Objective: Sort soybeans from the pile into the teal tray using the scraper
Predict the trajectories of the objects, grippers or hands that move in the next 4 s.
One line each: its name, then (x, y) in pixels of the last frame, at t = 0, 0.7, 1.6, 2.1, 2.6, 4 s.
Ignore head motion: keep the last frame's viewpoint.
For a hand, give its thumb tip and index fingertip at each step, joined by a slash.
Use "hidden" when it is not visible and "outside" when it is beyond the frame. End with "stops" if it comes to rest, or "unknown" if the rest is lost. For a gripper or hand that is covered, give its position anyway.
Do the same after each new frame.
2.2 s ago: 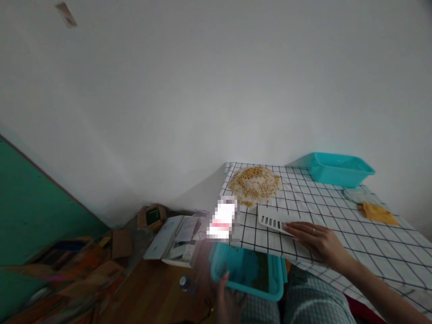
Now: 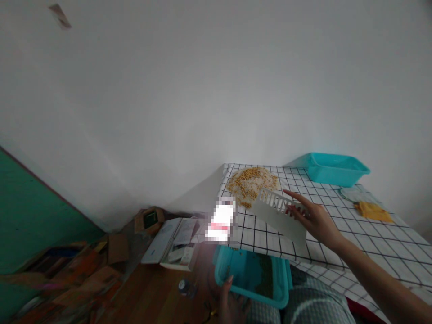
white slotted plastic scraper: (279, 214) (263, 185) (251, 190) (251, 191) (250, 187) (263, 200)
left hand: (231, 277)/(231, 273) (231, 277)/(234, 272) (228, 282)/(232, 277) (228, 283)/(231, 278) (229, 284)/(230, 278) (235, 281)/(238, 278)
right hand: (292, 208)/(286, 192) (274, 202)/(256, 193) (236, 202)/(222, 202) (235, 202)/(225, 200) (239, 199)/(228, 197) (275, 199)/(267, 193)

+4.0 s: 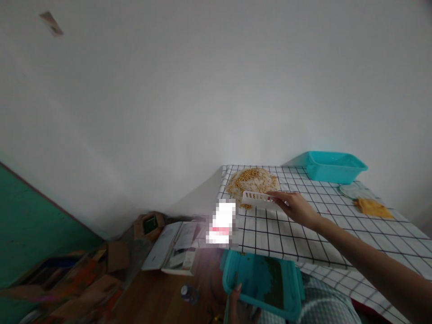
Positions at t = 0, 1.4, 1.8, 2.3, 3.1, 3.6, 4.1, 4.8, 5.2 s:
white slotted plastic scraper: (263, 201) (263, 204) (264, 203) (264, 205) (265, 209) (265, 211) (265, 212) stops
teal tray holding green beans: (262, 283) (258, 282) (256, 281) (255, 280) stops
left hand: (238, 285)/(241, 282) (235, 284)/(237, 280) (234, 283)/(236, 280) stops
right hand: (275, 200)/(267, 194) (277, 201)/(266, 196) (277, 200)/(268, 195) (276, 202)/(267, 197) (279, 207)/(269, 200) (278, 206)/(269, 200) (279, 208)/(269, 201) (280, 209)/(270, 201) (277, 211)/(267, 204)

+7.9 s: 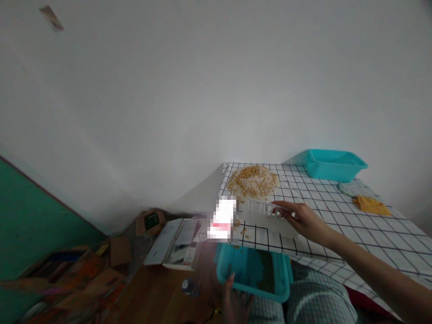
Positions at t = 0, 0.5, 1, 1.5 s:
white slotted plastic scraper: (266, 216) (266, 214) (267, 209) (265, 205)
right hand: (282, 210)/(272, 203) (278, 210)/(267, 203) (279, 205)/(270, 198) (277, 201)/(269, 195)

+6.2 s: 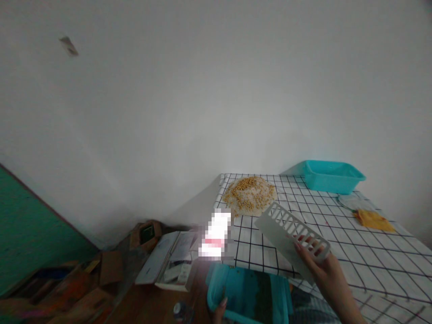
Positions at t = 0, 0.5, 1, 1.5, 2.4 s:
white slotted plastic scraper: (290, 238) (261, 219) (257, 222) (258, 229) (260, 223)
right hand: (299, 248)/(294, 240) (269, 219)/(264, 217) (266, 222)/(262, 219) (267, 228)/(263, 226) (269, 225)/(264, 220)

